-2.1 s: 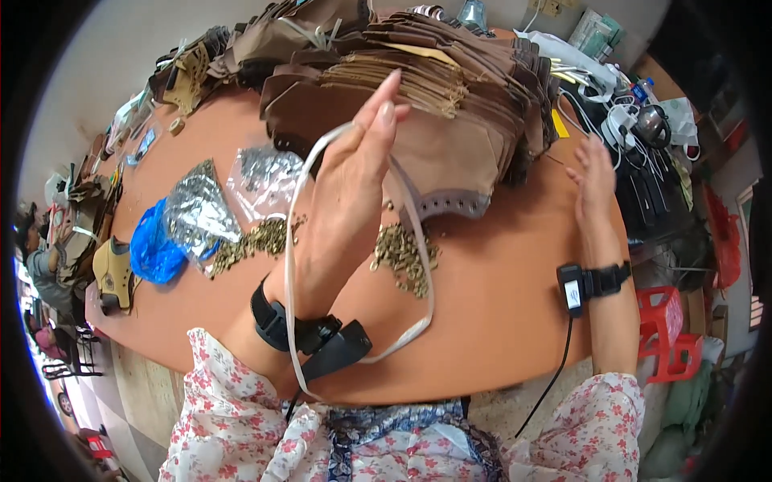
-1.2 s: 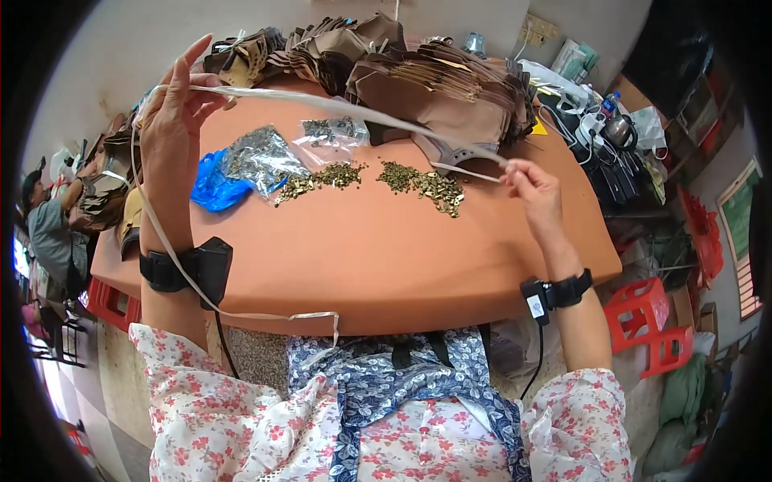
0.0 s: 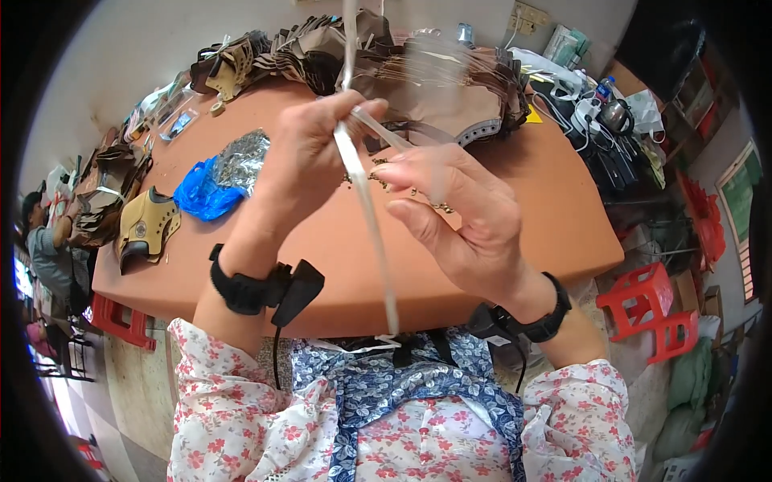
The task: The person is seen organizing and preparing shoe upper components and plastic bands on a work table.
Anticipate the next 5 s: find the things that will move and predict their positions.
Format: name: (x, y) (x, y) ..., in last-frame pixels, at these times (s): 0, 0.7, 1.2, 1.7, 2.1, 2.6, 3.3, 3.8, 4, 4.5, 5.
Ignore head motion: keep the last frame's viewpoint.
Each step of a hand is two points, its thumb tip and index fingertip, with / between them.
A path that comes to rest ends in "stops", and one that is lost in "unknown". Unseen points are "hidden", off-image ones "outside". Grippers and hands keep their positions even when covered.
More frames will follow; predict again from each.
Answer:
white plastic band: (350, 151) (234, 92) (118, 76) hidden (393, 141) (364, 196) (482, 210) (485, 251) (514, 242) (531, 147) (505, 122)
left hand: (382, 125)/(365, 133) (181, 56)/(214, 89) unknown
right hand: (382, 218)/(373, 179) (436, 163)/(434, 161) (434, 163)/(430, 154) (418, 162)/(423, 151) (393, 196)/(362, 98) (403, 261)/(392, 267) (625, 214)/(617, 231) (469, 268)/(469, 255) (511, 217)/(500, 228) (567, 135)/(560, 130) (518, 103)/(507, 104)

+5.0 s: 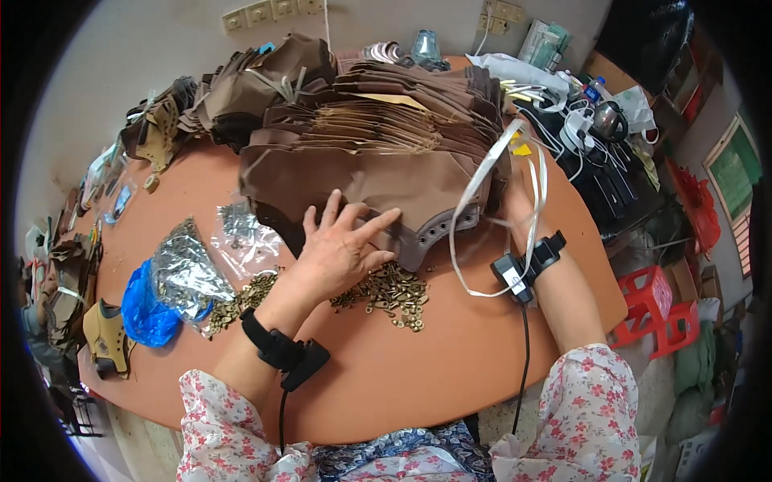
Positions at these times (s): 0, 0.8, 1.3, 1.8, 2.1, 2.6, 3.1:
white plastic band: (489, 169) (509, 203) (561, 189) (513, 203) (515, 232) (511, 246) (503, 235)
left hand: (385, 258)/(396, 215) (356, 277)/(372, 226) (283, 395)/(275, 361) (304, 397)/(295, 369) stops
right hand: (506, 143)/(490, 142) (546, 167)/(539, 161) (598, 155)/(591, 154) (542, 220)/(540, 223) (527, 255)/(541, 234) (539, 270)/(547, 249) (514, 245)/(516, 241)

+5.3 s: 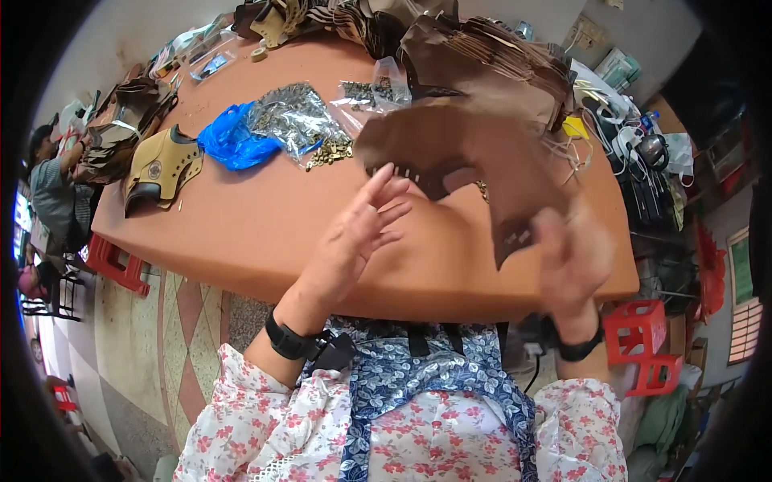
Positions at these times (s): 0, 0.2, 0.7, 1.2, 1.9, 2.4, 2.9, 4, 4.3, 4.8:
tan shoe upper with brown lining: (476, 145) (378, 233) (382, 250) (418, 249) (416, 259) (375, 217) (371, 229) (388, 247) (401, 247) (401, 243)
left hand: (371, 210)/(391, 182) (328, 207)/(374, 197) (351, 273)/(354, 213) (368, 262)/(379, 229) (392, 257)/(398, 222) (303, 191)/(308, 162) (275, 215)/(281, 184) (338, 228)/(332, 193) (390, 249)/(384, 215) (395, 248)/(389, 213)
right hand: (538, 213)/(544, 201) (409, 328)/(401, 309) (469, 227)/(456, 229) (473, 216)/(467, 195) (471, 235)/(467, 208) (457, 245)/(448, 224) (462, 239)/(455, 225) (465, 234)/(466, 230) (470, 226)/(477, 220) (477, 197)/(481, 192)

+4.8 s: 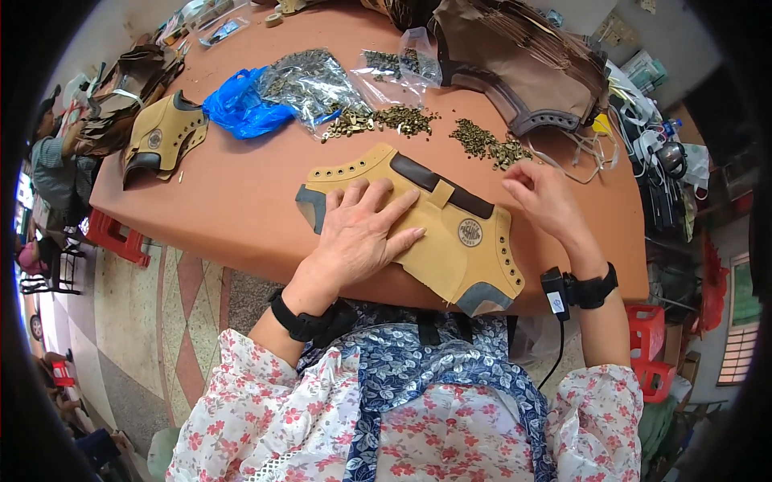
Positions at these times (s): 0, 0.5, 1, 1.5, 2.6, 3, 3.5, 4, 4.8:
tan shoe upper with brown lining: (425, 231) (425, 231) (425, 231) (425, 231) (425, 231) (425, 231) (425, 231) (420, 228) (395, 230)
left hand: (417, 233)/(412, 194) (416, 234)/(412, 194) (411, 232)/(409, 191) (409, 231)/(409, 191) (414, 229)/(408, 191) (416, 247)/(404, 191) (413, 242)/(403, 192) (465, 231)/(482, 194) (435, 214)/(439, 189)
right hand: (507, 185)/(510, 180) (494, 148)/(496, 144) (524, 188)/(524, 184) (496, 158)/(496, 156) (510, 186)/(509, 185) (506, 185)/(507, 182) (509, 219)/(514, 214) (498, 216)/(505, 210) (505, 186)/(504, 184)

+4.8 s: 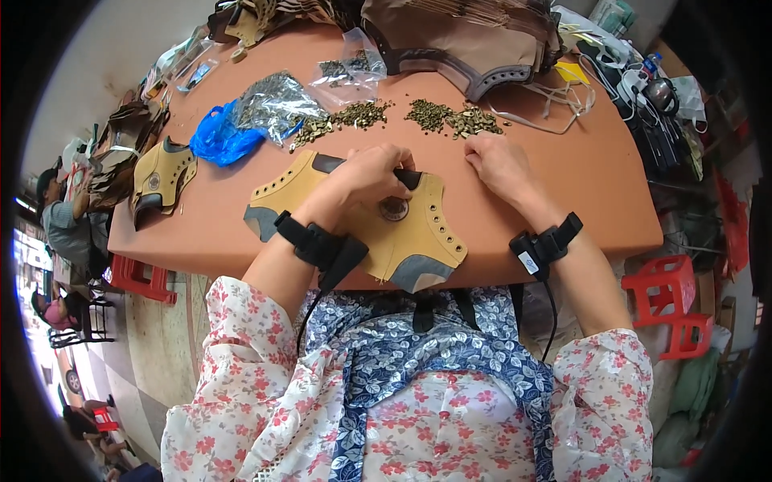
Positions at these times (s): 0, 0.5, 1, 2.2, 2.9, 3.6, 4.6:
tan shoe upper with brown lining: (368, 219) (368, 218) (363, 218) (300, 216) stops
left hand: (403, 196)/(404, 172) (407, 194)/(407, 173) (401, 186)/(412, 161) (358, 219)/(377, 197) (361, 224)/(383, 200) (370, 222)/(384, 197) (372, 220)/(384, 197)
right hand: (471, 154)/(470, 153) (473, 166)/(478, 167) (449, 180)/(449, 182) (389, 198)/(397, 195) (390, 196)/(399, 195) (383, 194)/(391, 195) (436, 130)/(439, 131)

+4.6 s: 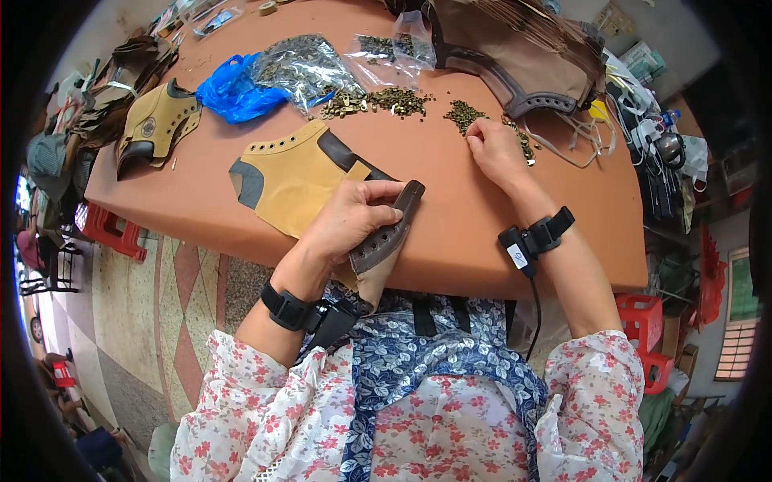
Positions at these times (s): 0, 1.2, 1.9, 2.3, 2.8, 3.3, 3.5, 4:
right hand: (470, 134)/(472, 136) (471, 132)/(471, 127) (477, 158)/(462, 140) (505, 159)/(504, 156) (493, 151)/(490, 156) (500, 152)/(500, 150) (492, 157)/(495, 152) (486, 156)/(489, 154)

